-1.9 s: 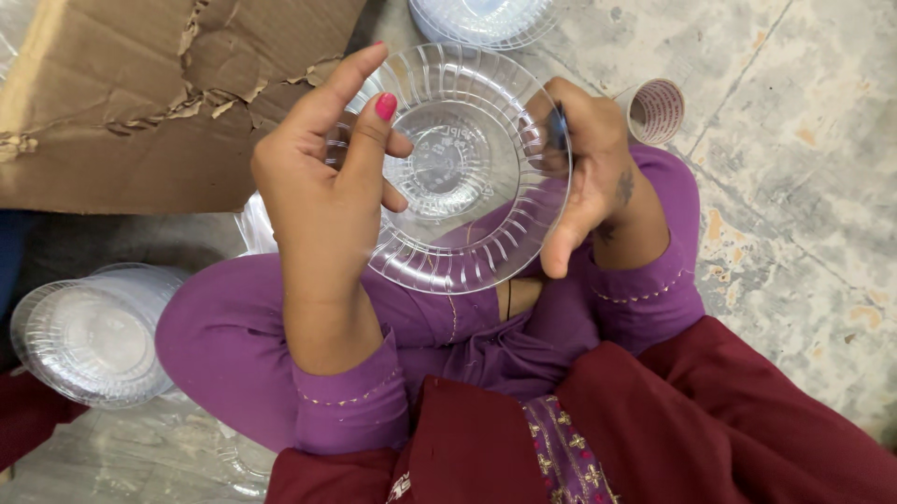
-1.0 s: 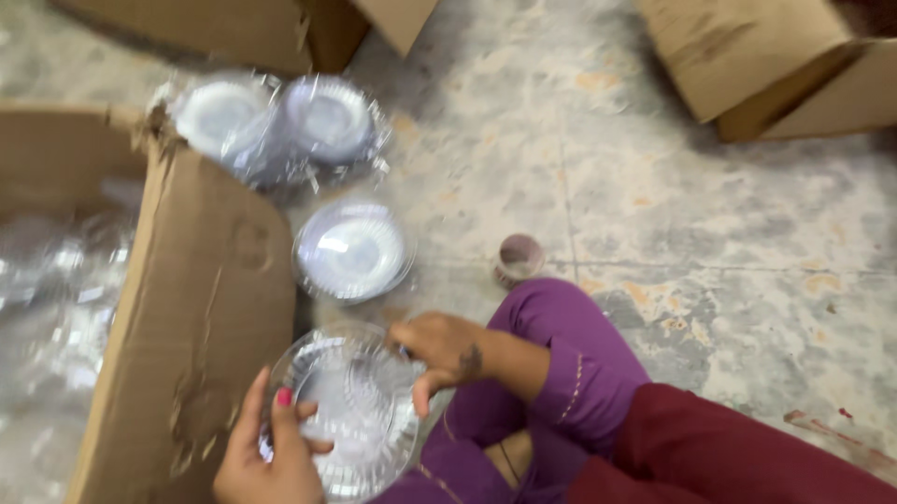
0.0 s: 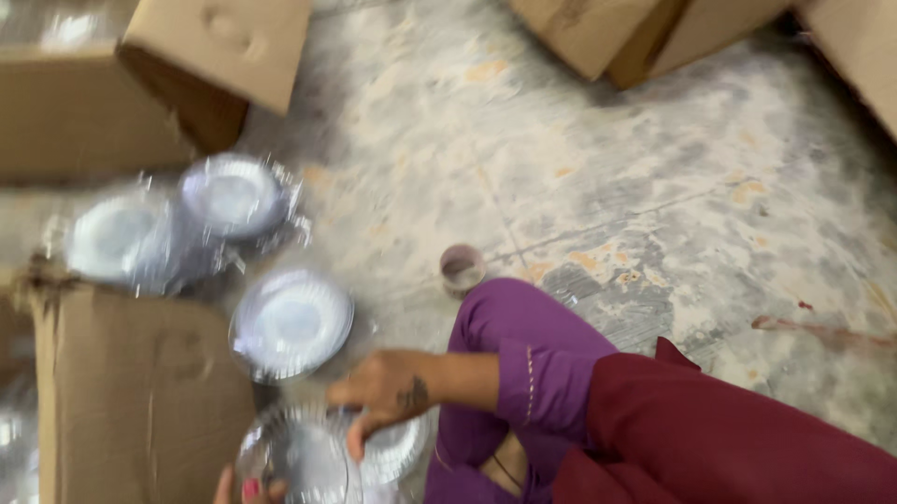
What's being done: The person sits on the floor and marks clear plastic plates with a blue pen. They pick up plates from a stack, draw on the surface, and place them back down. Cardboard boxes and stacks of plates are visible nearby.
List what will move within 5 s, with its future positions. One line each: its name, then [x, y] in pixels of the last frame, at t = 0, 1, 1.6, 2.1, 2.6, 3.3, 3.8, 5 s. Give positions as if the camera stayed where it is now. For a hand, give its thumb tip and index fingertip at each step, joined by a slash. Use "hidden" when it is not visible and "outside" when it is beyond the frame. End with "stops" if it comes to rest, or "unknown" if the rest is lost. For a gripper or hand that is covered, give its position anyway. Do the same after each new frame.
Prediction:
blue pen-like cutter: [341, 407] [383, 373] [377, 366] [374, 382] [374, 382] [371, 387] [357, 391] [354, 382]
clear plastic plate: [299, 465] outside outside outside outside outside outside [232, 406]
left hand: [258, 464]/[229, 458] [241, 486]/[198, 492] [239, 483]/[212, 482] [224, 500]/[214, 501] [225, 499]/outside [235, 491]/outside [254, 476]/[217, 492] [293, 412]/[263, 424]
right hand: [366, 459]/[346, 404] [404, 440]/[378, 361] [407, 429]/[376, 358] [381, 424]/[365, 369] [393, 469]/[368, 371] [369, 436]/[363, 370] [348, 424]/[357, 379] [348, 402]/[358, 376]

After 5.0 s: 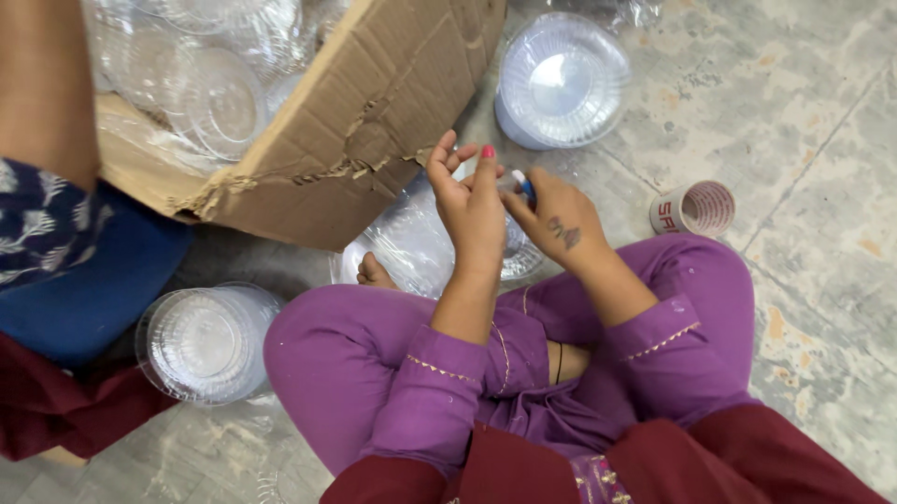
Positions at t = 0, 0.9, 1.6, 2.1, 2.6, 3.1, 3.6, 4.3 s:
blue pen-like cutter: [526, 188] [540, 190] [653, 143] [661, 162] [639, 215] [617, 215] [600, 219] [586, 224]
clear plastic plate: [498, 232] [516, 242] [556, 150] [581, 172] [548, 173] [536, 170] [525, 146] [520, 139]
left hand: [488, 155]/[454, 137] [517, 197]/[487, 176] [505, 137]/[501, 101] [482, 141]/[471, 99] [462, 146]/[450, 114] [445, 150]/[438, 114] [440, 152]/[424, 115] [433, 148]/[409, 114]
right hand: [508, 195]/[530, 187] [518, 202]/[538, 194] [630, 118]/[627, 118] [704, 139]/[645, 163] [585, 320]/[631, 218] [556, 298]/[602, 210] [560, 271]/[588, 201] [548, 264]/[578, 203]

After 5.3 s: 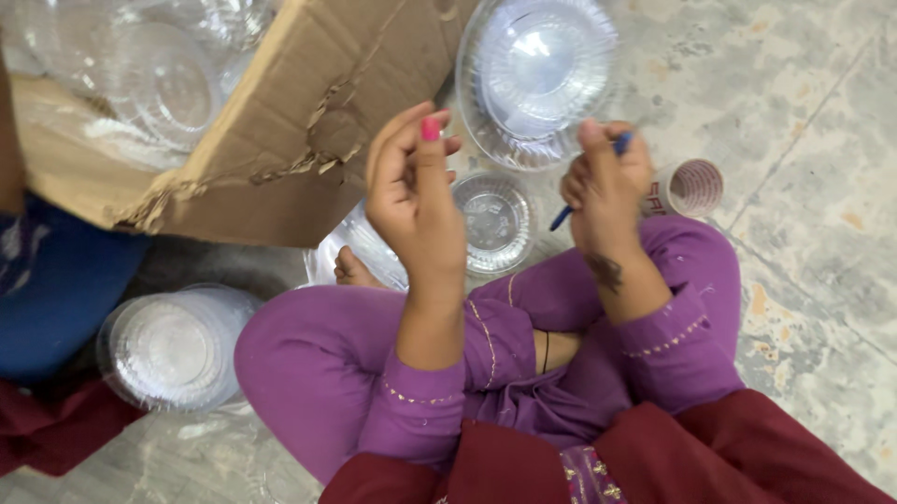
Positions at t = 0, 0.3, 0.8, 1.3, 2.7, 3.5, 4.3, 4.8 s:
blue pen-like cutter: [591, 179] [567, 178] [548, 200] [550, 185] [629, 157] [658, 151] [607, 134] [608, 149]
clear plastic plate: [540, 77] [548, 58] [546, 71] stops
clear plastic plate: [488, 221] [488, 221] [485, 225] [487, 216] [525, 144] [528, 145] [441, 96] [472, 95]
left hand: [427, 129]/[439, 119] [431, 130]/[442, 123] [446, 124]/[456, 116] [451, 122]/[460, 116] [453, 130]/[438, 103] [487, 135]/[459, 133] [406, 134]/[364, 109] [434, 140]/[396, 120]
right hand: [593, 128]/[602, 138] [557, 123]/[559, 139] [510, 216]/[530, 182] [530, 184]/[535, 176] [591, 156]/[613, 99] [625, 116]/[633, 124] [589, 135]/[588, 125] [611, 116]/[586, 113]

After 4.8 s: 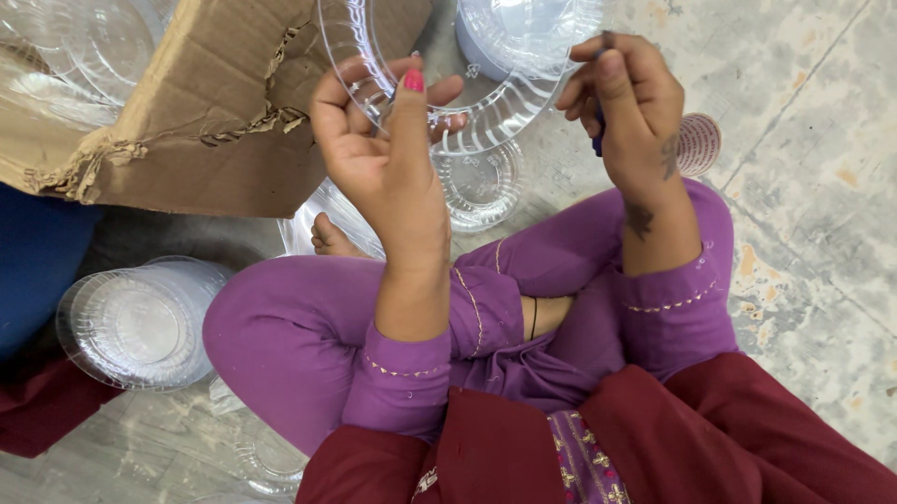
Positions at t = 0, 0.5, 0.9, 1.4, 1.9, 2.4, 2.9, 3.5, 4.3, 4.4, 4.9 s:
blue pen-like cutter: [601, 98] [555, 125] [538, 134] [619, 91] [631, 90] [642, 87] [508, 138] [525, 140] [617, 187] [631, 190] [651, 203]
clear plastic plate: [448, 31] [469, 13] [505, 2] [525, 6] [531, 33] [518, 3] stops
clear plastic plate: [474, 182] [474, 182] [474, 182] [474, 182] [474, 182] [474, 182] [474, 178] [487, 194] [536, 189] [557, 178] [611, 168]
left hand: [408, 87]/[364, 64] [445, 81]/[398, 68] [465, 79]/[421, 63] [472, 81]/[435, 62] [473, 75]/[446, 49] [438, 88]/[421, 37] [471, 106]/[432, 50] [452, 78]/[425, 69] [465, 105]/[463, 99] [467, 110]/[463, 102] [526, 131]/[519, 127]
right hand: [606, 59]/[578, 57] [536, 115]/[539, 97] [524, 129]/[528, 120] [617, 89]/[609, 65] [612, 54]/[618, 55] [628, 30]/[621, 32] [486, 167]/[500, 117] [497, 137]/[512, 113] [607, 159]/[604, 163] [625, 157]/[619, 161] [689, 155]/[679, 151]

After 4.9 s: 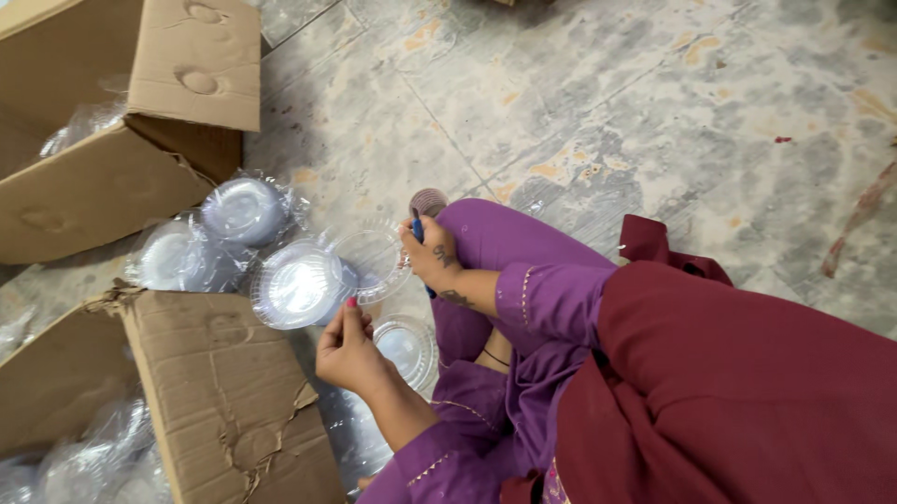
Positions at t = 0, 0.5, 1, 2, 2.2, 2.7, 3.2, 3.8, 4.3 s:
blue pen-like cutter: [421, 238] [312, 297] [320, 292] [327, 276] [330, 257] [351, 263] [407, 298] [337, 273] [355, 189]
clear plastic plate: [367, 266] [222, 356] [209, 359] [251, 337] [259, 296] [288, 278] stops
clear plastic plate: [398, 350] [398, 350] [398, 350] [398, 350] [398, 350] [398, 350] [395, 345] [325, 343] [292, 228]
clear plastic plate: hidden hidden hidden hidden hidden hidden hidden [335, 346] [386, 405]
left hand: [348, 302]/[347, 304] [212, 389]/[190, 389] [190, 406]/[162, 409] [218, 380]/[158, 400] [283, 349]/[203, 382] [371, 354]/[326, 361] [381, 352]/[340, 360] [316, 374]/[308, 386] [352, 398]/[356, 393]
right hand: [389, 216]/[392, 218] [284, 313]/[278, 301] [298, 271]/[304, 291] [309, 295]/[275, 242] [305, 265]/[286, 227] [324, 266]/[321, 250] [395, 326]/[376, 308] [334, 292]/[334, 287] [320, 181]/[318, 171]

